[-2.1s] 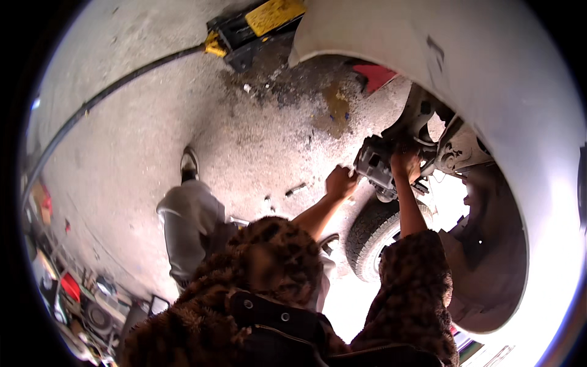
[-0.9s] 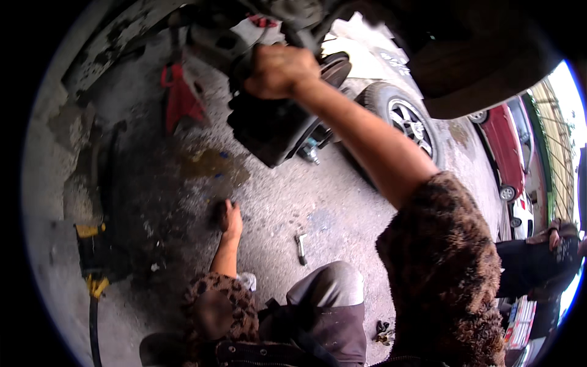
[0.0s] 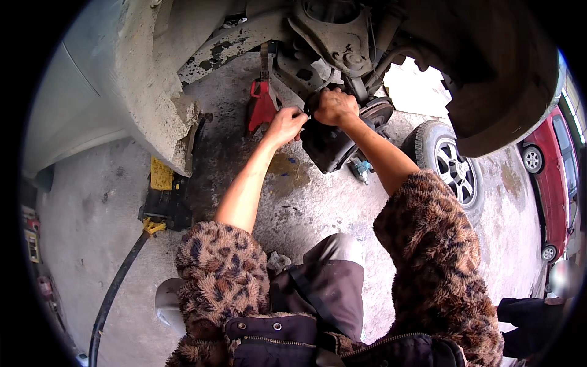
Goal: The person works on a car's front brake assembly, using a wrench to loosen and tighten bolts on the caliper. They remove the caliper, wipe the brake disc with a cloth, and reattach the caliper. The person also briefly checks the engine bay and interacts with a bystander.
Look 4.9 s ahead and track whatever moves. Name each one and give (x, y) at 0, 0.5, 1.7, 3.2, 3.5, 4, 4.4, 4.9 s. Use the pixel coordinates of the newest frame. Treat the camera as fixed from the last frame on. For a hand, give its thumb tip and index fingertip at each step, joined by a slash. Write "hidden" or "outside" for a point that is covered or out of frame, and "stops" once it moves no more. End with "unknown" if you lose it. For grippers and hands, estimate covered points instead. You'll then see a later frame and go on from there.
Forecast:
chrome ratchet wrench: (337, 249) (337, 249) (337, 249) (337, 249) (337, 249) (346, 243) (393, 231) (413, 194)
small metal bolt: (305, 114) hidden hidden hidden hidden (334, 109) (324, 103) hidden
left hand: (304, 114)/(302, 123) (300, 115)/(294, 124) (309, 101)/(310, 111) (333, 109)/(327, 114) (339, 106)/(331, 112) (343, 109)/(334, 110) (326, 96)/(321, 106) (341, 100)/(334, 101)
right hand: (317, 112)/(326, 100) (317, 107)/(322, 99) (320, 109)/(320, 101) (365, 247)/(368, 246) (354, 248)/(358, 247) (352, 247)/(354, 248) (393, 233)/(391, 239) (441, 215)/(436, 219)

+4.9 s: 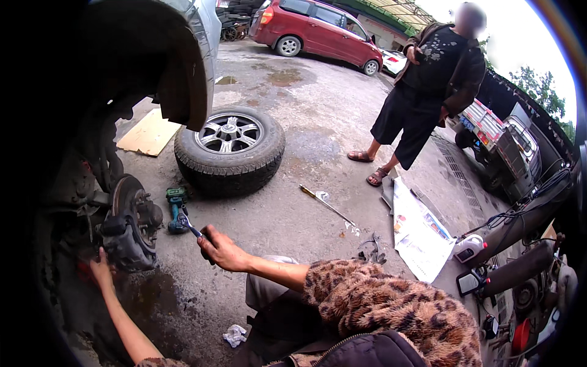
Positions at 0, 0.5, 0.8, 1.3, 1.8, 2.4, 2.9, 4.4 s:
chrome ratchet wrench: (195, 233) (202, 237) (200, 247) (205, 251) (191, 252) (185, 256) (188, 260) (192, 252)
left hand: (102, 249)/(102, 254) (94, 246)/(99, 255) (103, 254)/(98, 254) (99, 273)/(101, 280) (101, 279)/(102, 283) (93, 274)/(95, 281) (95, 273)/(94, 277) (97, 282)/(95, 284)
right hand: (199, 239)/(205, 240) (201, 250)/(207, 254) (193, 264)/(200, 267) (184, 296)/(188, 297) (169, 302)/(173, 302) (165, 304)/(169, 303) (171, 298)/(174, 298) (171, 315)/(172, 310)

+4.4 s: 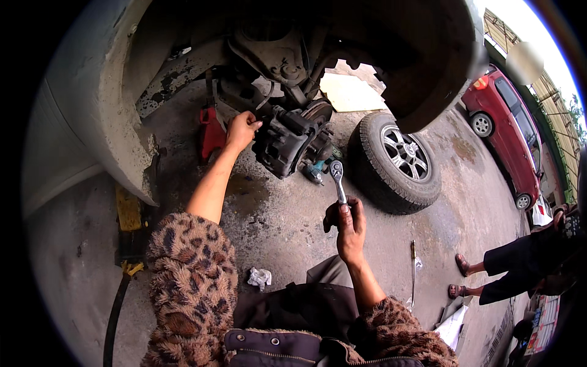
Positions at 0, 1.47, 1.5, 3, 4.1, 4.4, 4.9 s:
chrome ratchet wrench: (340, 190) (235, 129) (237, 130) (238, 136) hidden hidden hidden
left hand: (260, 123)/(255, 122) (238, 133)/(242, 132) (238, 133)/(242, 131) (237, 135)/(242, 131) (254, 123)/(255, 117) (258, 127)/(256, 121) (260, 134)/(263, 135)
right hand: (343, 206)/(338, 204) (244, 121)/(246, 121) (245, 123)/(247, 123) (243, 134)/(248, 127) (253, 116)/(255, 117) (256, 121)/(257, 119) (256, 128)/(258, 123)

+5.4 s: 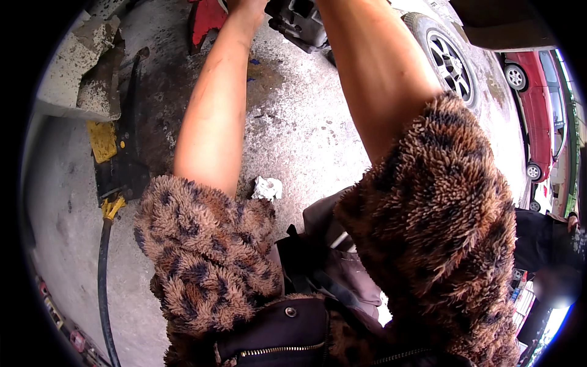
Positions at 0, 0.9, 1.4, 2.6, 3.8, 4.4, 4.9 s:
chrome ratchet wrench: hidden hidden outside outside (315, 88) (324, 84) (328, 87)
right hand: outside outside outside outside (322, 92)/(315, 84) (325, 87)/(321, 80) (333, 92)/(328, 81)

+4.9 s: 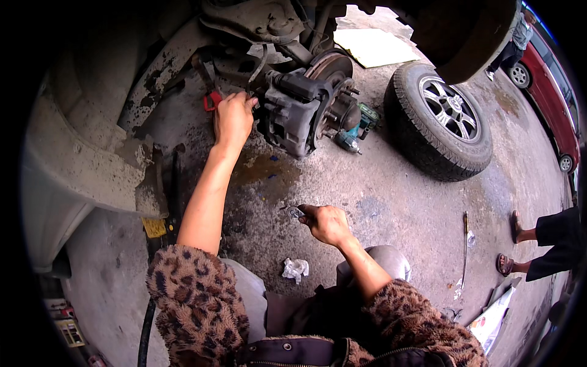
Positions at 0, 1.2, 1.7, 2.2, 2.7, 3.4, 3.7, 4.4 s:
chrome ratchet wrench: (300, 214) (306, 210) (250, 174) (224, 130) (228, 130) (214, 125) hidden hidden
left hand: (252, 98)/(246, 97) (264, 92)/(261, 89) (235, 106)/(233, 106) (214, 124)/(221, 117) (219, 126)/(224, 120) (216, 119)/(223, 115) (221, 116)/(229, 112) (221, 125)/(226, 123)
right hand: (302, 219)/(301, 208) (312, 222)/(306, 214) (246, 178)/(255, 165) (234, 135)/(234, 128) (233, 137)/(235, 128) (225, 127)/(233, 125) (226, 119)/(231, 112) (218, 122)/(223, 121)

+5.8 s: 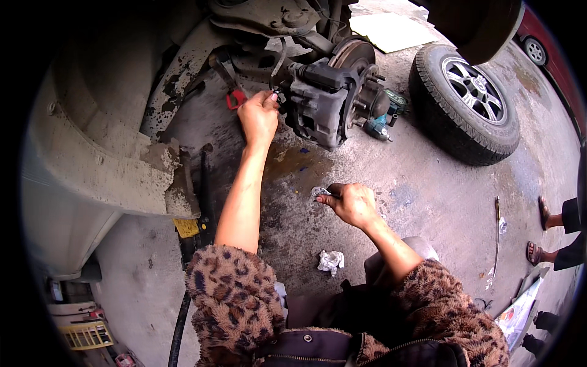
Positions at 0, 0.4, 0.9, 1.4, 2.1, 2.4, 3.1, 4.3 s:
chrome ratchet wrench: (327, 193) (335, 186) (368, 177) (420, 175) hidden hidden hidden hidden
crumpled white cloth: (330, 261) (330, 261) (330, 261) (348, 242) hidden hidden hidden outside
left hand: (274, 94)/(273, 93) (280, 93)/(278, 94) (280, 147)/(276, 144) (355, 237)/(351, 232) unknown
right hand: (319, 199)/(330, 195) (329, 192)/(339, 188) (360, 183)/(370, 180) (416, 175)/(421, 177) unknown

